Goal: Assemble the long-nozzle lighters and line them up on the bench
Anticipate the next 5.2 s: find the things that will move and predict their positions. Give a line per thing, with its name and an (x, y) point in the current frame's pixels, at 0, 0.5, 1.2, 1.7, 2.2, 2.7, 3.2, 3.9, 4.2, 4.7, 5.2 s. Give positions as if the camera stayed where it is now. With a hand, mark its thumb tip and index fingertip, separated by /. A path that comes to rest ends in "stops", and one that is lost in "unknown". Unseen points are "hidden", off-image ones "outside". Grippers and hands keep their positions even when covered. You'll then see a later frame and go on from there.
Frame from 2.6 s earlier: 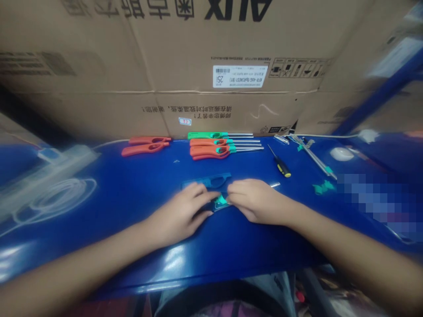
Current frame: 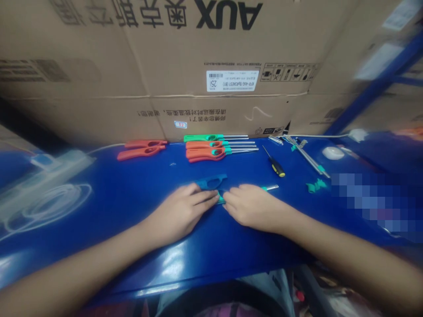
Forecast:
small silver cylindrical lighter component: hidden hidden hidden hidden hidden (267, 150) (262, 156) (210, 193) (198, 189) (191, 186) (195, 190)
left hand: (207, 208)/(221, 200) (208, 208)/(222, 200) (206, 209)/(220, 197) (206, 209)/(220, 206) (205, 209)/(219, 208) (207, 208)/(221, 203) (206, 208)/(220, 202) (211, 200)/(216, 191) (209, 198)/(211, 186) (192, 180)/(203, 189) (197, 185)/(206, 195)
right hand: (227, 205)/(233, 209) (230, 201)/(233, 198) (228, 199)/(228, 199) (272, 144)/(271, 139) (273, 153)/(275, 146) (276, 149)/(272, 148) (260, 157)/(264, 159) (206, 205)/(212, 205) (213, 194)/(207, 190) (218, 204)/(218, 206) (214, 200)/(222, 197)

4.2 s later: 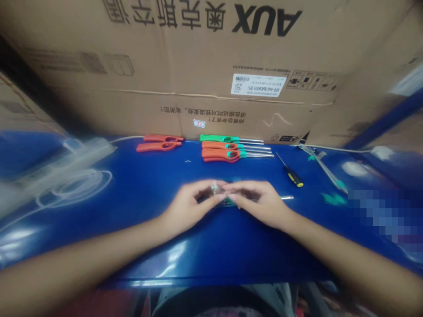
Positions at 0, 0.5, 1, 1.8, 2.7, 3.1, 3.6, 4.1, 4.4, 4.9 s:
small silver cylindrical lighter component: (215, 188) (208, 184) (211, 188) (219, 200) (217, 201) (216, 202) (216, 202) (216, 202) (215, 203) (216, 200)
left hand: (225, 198)/(227, 187) (211, 178)/(219, 189) (215, 184)/(221, 195) (225, 202)/(228, 202) (224, 204)/(227, 200) (225, 203)/(227, 200) (225, 204)/(227, 201) (224, 205)/(227, 202) (225, 206)/(227, 203) (226, 203)/(226, 195)
right hand: (230, 195)/(223, 191) (232, 206)/(232, 208) (231, 201)/(237, 199) (231, 203)/(230, 206) (231, 202)/(226, 205) (231, 202)/(227, 206) (231, 203)/(228, 206) (230, 203)/(230, 208) (229, 203)/(232, 209) (230, 200)/(231, 204)

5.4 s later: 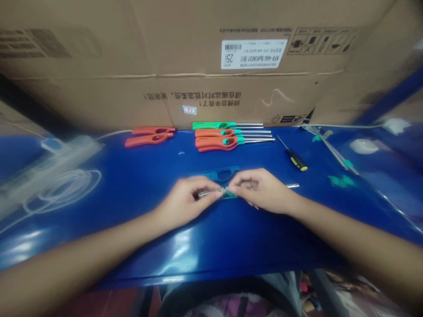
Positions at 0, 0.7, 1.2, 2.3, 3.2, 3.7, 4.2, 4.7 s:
left hand: (221, 195)/(224, 194) (222, 193)/(222, 193) (222, 192)/(223, 191) (222, 194)/(224, 193) (212, 200)/(213, 193) (208, 198)/(210, 198) stops
right hand: (229, 190)/(231, 193) (226, 188)/(229, 191) (226, 189)/(230, 189) (227, 190)/(230, 193) (233, 180)/(228, 182) (234, 206)/(219, 197) (238, 195)/(225, 186) (237, 193)/(236, 196)

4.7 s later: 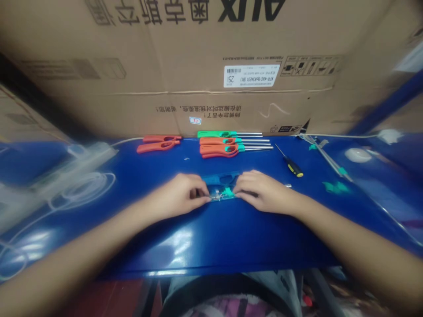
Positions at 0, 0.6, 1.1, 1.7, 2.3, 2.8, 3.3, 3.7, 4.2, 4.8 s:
blue lighter body with long metal nozzle: (230, 194) (231, 192) (231, 193) (231, 193) (230, 195) (230, 191) (233, 188) (231, 193) (232, 186) (226, 174)
blue lighter cover shell: (215, 180) (218, 174) (221, 180) (219, 192) (218, 194) (218, 190) (221, 186) (219, 193) (219, 187) (210, 178)
left hand: (209, 199)/(209, 199) (211, 191)/(214, 182) (210, 190)/(219, 175) (211, 204)/(218, 190) (209, 203)/(214, 193) (208, 198)/(211, 192) (216, 196)/(216, 183) (217, 203)/(218, 192) (213, 199)/(214, 187) (203, 187)/(201, 182)
right hand: (237, 196)/(237, 198) (244, 180)/(242, 180) (240, 176)/(237, 175) (236, 197)/(229, 186) (233, 199)/(226, 186) (235, 194)/(229, 185) (237, 185)/(235, 185) (234, 201)/(224, 188) (239, 187)/(235, 183) (251, 170)/(247, 164)

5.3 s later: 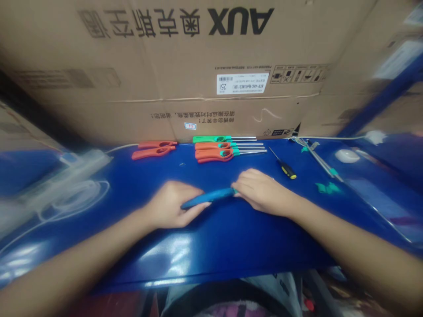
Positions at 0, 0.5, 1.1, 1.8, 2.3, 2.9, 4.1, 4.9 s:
blue lighter body with long metal nozzle: (225, 193) (224, 197) (227, 192) (237, 198) (232, 203) (242, 200) (240, 199) (232, 200)
blue lighter cover shell: (210, 196) (209, 199) (216, 193) (224, 200) (221, 205) (229, 201) (228, 202) (222, 203)
black and yellow screwdriver: (284, 166) (284, 166) (284, 166) (248, 163) (197, 173) (230, 164) (240, 175) (243, 195)
left hand: (207, 205)/(202, 205) (208, 208)/(201, 211) (211, 200)/(214, 185) (205, 215)/(214, 202) (211, 217)/(212, 205) (218, 218)/(219, 200) (215, 205)/(218, 203) (221, 218)/(222, 219)
right hand: (235, 193)/(232, 190) (235, 199)/(230, 196) (238, 187)/(243, 182) (247, 166)/(240, 160) (200, 178)/(195, 170) (240, 149)/(246, 162) (253, 148)/(244, 164) (237, 210)/(256, 166)

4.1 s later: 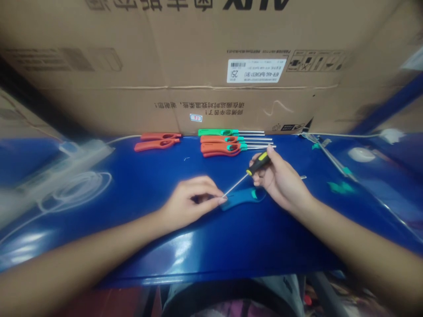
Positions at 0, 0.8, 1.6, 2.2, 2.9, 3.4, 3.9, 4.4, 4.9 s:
blue lighter body with long metal nozzle: (251, 195) (241, 196) (242, 196) (239, 197) (241, 196) (247, 195) stops
blue lighter cover shell: (238, 198) (230, 200) (233, 200) (230, 201) (231, 200) (235, 199) stops
black and yellow screwdriver: (251, 171) (263, 192) (258, 171) (247, 181) (238, 173) (243, 173) (247, 176) (237, 181) (239, 176)
left hand: (224, 202)/(227, 199) (229, 214)/(230, 216) (229, 213)/(235, 193) (228, 212)/(235, 195) (229, 212)/(235, 195) (230, 213)/(237, 196) (230, 212)/(237, 195) (230, 213)/(234, 198) (229, 213)/(237, 196)
right hand: (267, 141)/(255, 159) (254, 208)/(286, 159) (241, 184)/(264, 143) (236, 193)/(261, 162) (235, 188)/(238, 153) (239, 178)/(233, 154) (249, 168)/(238, 149) (247, 182)/(223, 159) (245, 175)/(229, 153)

